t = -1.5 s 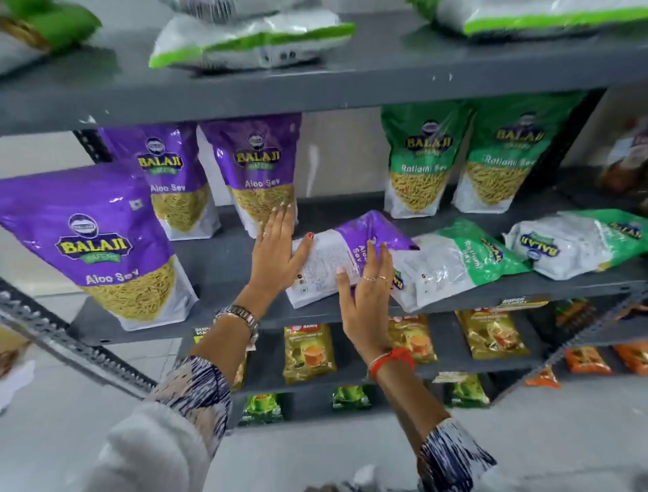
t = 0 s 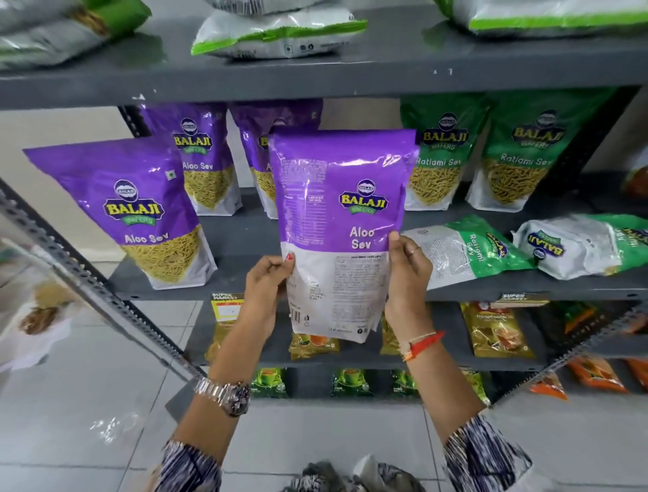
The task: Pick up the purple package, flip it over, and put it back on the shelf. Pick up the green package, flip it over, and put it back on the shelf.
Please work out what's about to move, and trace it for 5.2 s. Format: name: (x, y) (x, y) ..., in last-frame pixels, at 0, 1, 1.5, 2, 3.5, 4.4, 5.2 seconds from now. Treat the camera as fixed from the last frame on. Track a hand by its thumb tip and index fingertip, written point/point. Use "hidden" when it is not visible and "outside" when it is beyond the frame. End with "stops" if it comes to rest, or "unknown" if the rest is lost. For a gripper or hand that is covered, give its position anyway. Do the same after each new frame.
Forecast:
purple Balaji Aloo Sev pouch: (339, 231) (367, 235) (362, 230) (328, 231) (263, 211) stops
green Balaji Ratlami Sev pouch: (461, 254) (461, 254) (461, 254) (461, 254) (448, 249) (441, 256) (498, 225)
left hand: (293, 263)/(292, 265) (350, 186)/(355, 194) (306, 218)/(306, 216) (316, 284)/(304, 255) (330, 252)/(295, 226) (434, 230)/(431, 244) (453, 244)/(466, 247)
right hand: (390, 234)/(379, 243) (396, 262)/(399, 235) (377, 250)/(378, 239) (339, 248)/(344, 238) (401, 237)/(430, 227) (475, 250)/(471, 259) (551, 225)/(548, 220)

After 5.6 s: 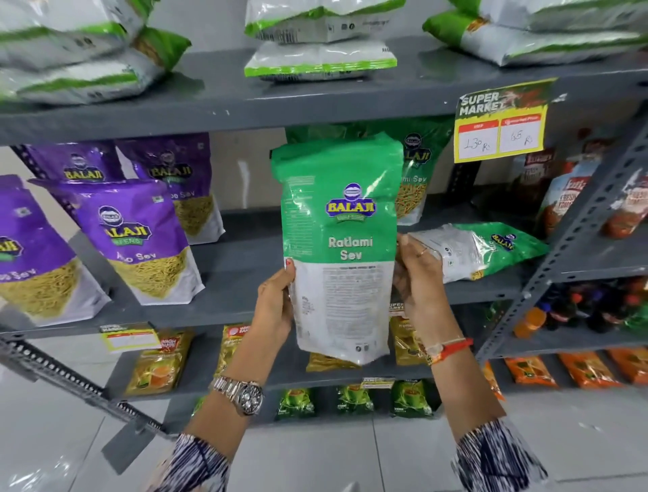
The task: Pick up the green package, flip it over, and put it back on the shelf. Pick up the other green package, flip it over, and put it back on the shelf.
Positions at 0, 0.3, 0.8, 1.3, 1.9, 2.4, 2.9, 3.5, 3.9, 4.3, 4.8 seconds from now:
green Balaji Ratlami Sev pouch: (342, 249) (331, 272) (351, 255) (338, 246) (340, 216) stops
green Balaji Ratlami Sev pouch: (474, 252) (474, 252) (474, 252) (474, 252) (474, 252) (474, 252) (458, 256) (453, 268) (449, 263) (448, 265) (448, 270)
left hand: (299, 264)/(312, 266) (318, 276)/(329, 282) (311, 252)/(328, 260) (292, 257)/(306, 257) (304, 231)/(314, 230) (295, 234)/(290, 230) (429, 215)/(424, 215) (451, 250)/(443, 260) (447, 299)/(435, 275) (450, 319)/(437, 281) (531, 245)/(443, 228)
right hand: (394, 241)/(380, 238) (345, 287)/(349, 260) (344, 276)/(370, 272) (381, 272)/(364, 266) (378, 237)/(371, 235) (391, 242)/(393, 227) (480, 254)/(477, 265) (489, 273)/(490, 271) (499, 265)/(491, 274) (507, 279)/(500, 281) (482, 279)/(482, 285)

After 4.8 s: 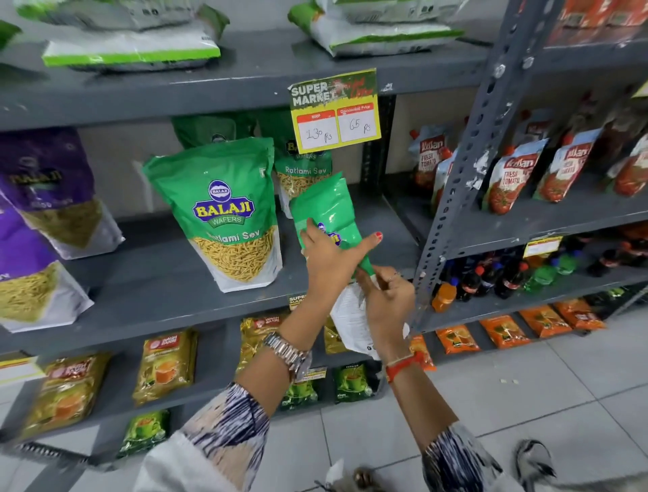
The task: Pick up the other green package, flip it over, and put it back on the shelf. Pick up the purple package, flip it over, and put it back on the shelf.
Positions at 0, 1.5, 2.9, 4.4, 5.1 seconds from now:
green Balaji Ratlami Sev pouch: (225, 213) (225, 213) (225, 213) (225, 213) (235, 222)
green Balaji Ratlami Sev pouch: (342, 259) (341, 248) (339, 203) (341, 212) (341, 212)
left hand: (383, 229)/(322, 219) (336, 285)/(317, 267) (310, 200)/(297, 195) (283, 262)/(291, 260) (196, 237)/(208, 232)
right hand: (355, 265)/(357, 271) (370, 248)/(358, 245) (375, 189)/(372, 187) (345, 259)/(345, 257) (268, 240)/(268, 235)

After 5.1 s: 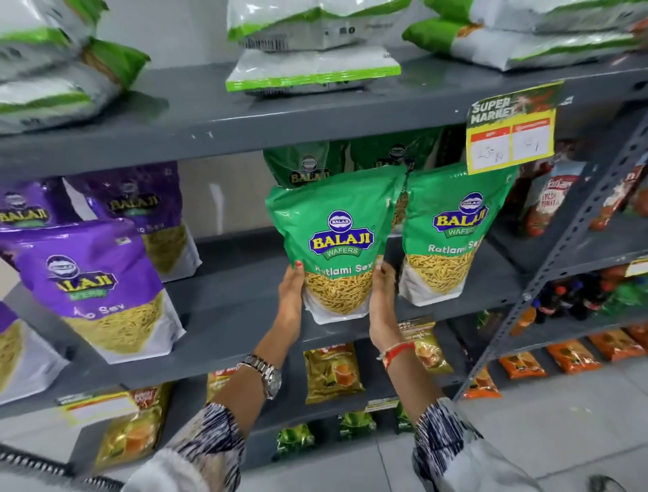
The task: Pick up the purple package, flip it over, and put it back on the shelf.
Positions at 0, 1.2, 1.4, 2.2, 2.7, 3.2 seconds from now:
green Balaji Ratlami Sev pouch: (339, 246) (360, 247) stops
purple Balaji Aloo Sev pouch: (20, 355) (20, 355) (20, 355) (20, 355) (20, 355) (10, 301)
left hand: (303, 262)/(310, 257) (221, 320)/(231, 309) (96, 348)/(110, 342) (67, 325)/(87, 321) outside outside
right hand: (377, 265)/(373, 259) (317, 323)/(313, 314) (217, 321)/(219, 310) (149, 306)/(146, 299) (12, 382)/(17, 370) outside/(36, 339)

